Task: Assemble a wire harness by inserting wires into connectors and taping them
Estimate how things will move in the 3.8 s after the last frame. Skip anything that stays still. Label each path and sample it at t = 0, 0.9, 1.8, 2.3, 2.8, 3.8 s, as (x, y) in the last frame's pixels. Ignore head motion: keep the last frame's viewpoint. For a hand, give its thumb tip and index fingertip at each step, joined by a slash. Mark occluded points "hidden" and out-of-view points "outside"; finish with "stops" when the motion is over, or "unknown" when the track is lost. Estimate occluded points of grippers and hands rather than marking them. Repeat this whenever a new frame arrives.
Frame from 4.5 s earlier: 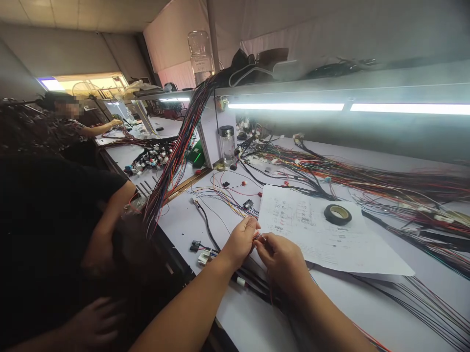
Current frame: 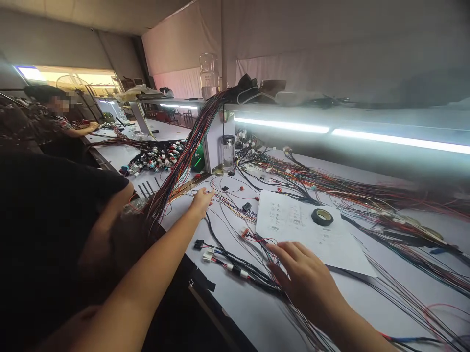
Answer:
multicolored wire harness with white connectors: (270, 250) (268, 231) stops
left hand: (212, 187)/(212, 186) (266, 207)/(269, 215) (262, 207)/(265, 221) (255, 203)/(266, 221) (256, 204)/(269, 223) (262, 211)/(261, 213)
right hand: (274, 265)/(267, 252) (268, 219)/(269, 228) (261, 241)/(266, 228) (266, 227)/(266, 240) (267, 228)/(272, 244) (260, 239)/(261, 225)

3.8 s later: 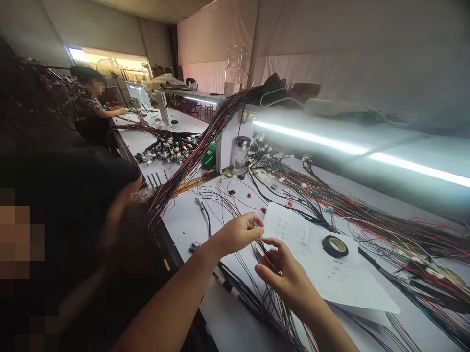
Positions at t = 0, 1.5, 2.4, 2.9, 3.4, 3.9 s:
multicolored wire harness with white connectors: (267, 256) (316, 288) (299, 263) (293, 259) (314, 272) (290, 252)
left hand: (266, 231)/(265, 232) (336, 239)/(316, 223) (327, 221)/(303, 217) (301, 236)/(305, 238) (322, 241)/(322, 252) (301, 229)/(298, 237)
right hand: (258, 263)/(262, 245) (306, 261)/(289, 254) (306, 243)/(289, 258) (303, 237)/(291, 261) (327, 218)/(309, 199) (344, 256)/(331, 241)

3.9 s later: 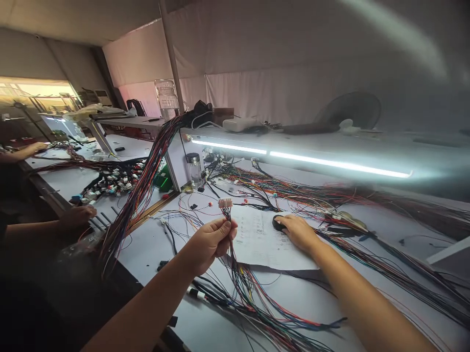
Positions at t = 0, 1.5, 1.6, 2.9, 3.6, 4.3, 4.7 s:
multicolored wire harness with white connectors: (230, 242) (253, 243) (253, 242) (237, 249) (235, 250) (236, 252) (239, 254)
black tape roll: (280, 222) (295, 229) (295, 229) hidden (250, 264) (250, 239) (254, 240)
tan cardboard tape core: hidden hidden (361, 208) (260, 232) stops
dark-sided cardboard tape core: hidden hidden (361, 217) (259, 244) stops
left hand: (233, 223)/(236, 229) (256, 233)/(260, 239) (257, 233)/(261, 239) (242, 232)/(245, 240) (238, 236)/(244, 233) (240, 237)/(249, 234) (243, 236)/(251, 229)
right hand: (286, 230)/(277, 222) (354, 219)/(349, 217) (361, 214)/(357, 214) unknown

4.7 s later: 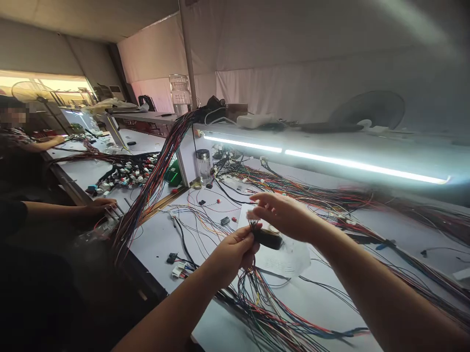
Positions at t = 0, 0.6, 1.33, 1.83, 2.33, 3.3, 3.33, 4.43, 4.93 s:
multicolored wire harness with white connectors: (251, 252) (241, 253) (212, 240) (218, 242) (214, 245) (214, 259) (214, 259) (243, 258) (245, 243)
black tape roll: (268, 239) (247, 247) (195, 238) (198, 241) (182, 232) (198, 262) (199, 265) (247, 248) (267, 246)
left hand: (255, 234)/(262, 228) (243, 235)/(248, 228) (202, 216)/(213, 218) (213, 214)/(222, 213) (202, 204)/(211, 205) (217, 226)/(226, 225) (217, 226)/(226, 225) (227, 224)/(240, 224) (221, 207)/(234, 209)
right hand: (254, 215)/(253, 209) (246, 236)/(243, 232) (215, 246)/(215, 228) (212, 263)/(221, 220) (227, 275)/(214, 256) (214, 254)/(201, 235) (213, 254)/(196, 239) (243, 250)/(243, 248) (254, 249)/(252, 246)

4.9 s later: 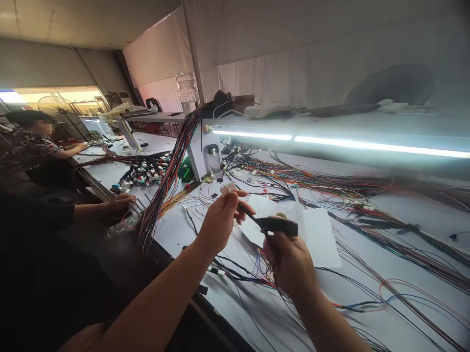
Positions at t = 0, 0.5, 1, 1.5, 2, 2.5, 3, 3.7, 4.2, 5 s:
multicolored wire harness with white connectors: (258, 225) (257, 232) (251, 225) (254, 227) (254, 239) (253, 237) (268, 242) (268, 245) stops
black tape roll: (280, 227) (267, 229) (255, 245) (249, 251) (272, 238) (253, 262) (261, 249) (273, 266) (287, 261) (289, 268)
left hand: (235, 192)/(246, 194) (251, 218)/(262, 220) (252, 212)/(257, 218) (256, 211)/(258, 214) (248, 222)/(260, 225) (254, 227)/(258, 230) (272, 228)/(272, 234) (275, 250)/(284, 256) (264, 238)/(269, 244) (269, 238)/(273, 247)
right hand: (268, 230)/(265, 228) (258, 233)/(259, 230) (260, 246)/(257, 235) (261, 258)/(255, 238) (267, 237)/(266, 240) (260, 269)/(253, 254) (272, 261)/(271, 242) (266, 254)/(265, 245) (280, 265)/(279, 252) (280, 272)/(281, 258)

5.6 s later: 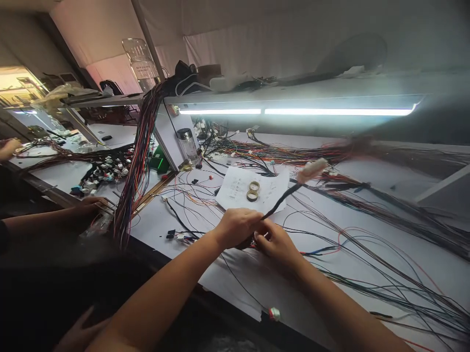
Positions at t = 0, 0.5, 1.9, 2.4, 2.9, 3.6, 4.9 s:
multicolored wire harness with white connectors: (257, 231) (248, 240) (248, 243) (243, 251) (234, 253) (221, 251) (231, 253)
black tape roll: (247, 241) (268, 235) (265, 227) (321, 229) (334, 223) stops
left hand: (264, 222)/(260, 228) (232, 214)/(239, 217) (254, 240)/(247, 240) (234, 232)/(232, 240) (221, 259)/(223, 253) (199, 261)/(208, 235) (179, 218)/(175, 223)
right hand: (258, 238)/(254, 235) (271, 242)/(266, 232) (254, 250)/(252, 248) (315, 232)/(306, 228) (249, 247)/(243, 238) (232, 264)/(224, 246) (238, 256)/(234, 253)

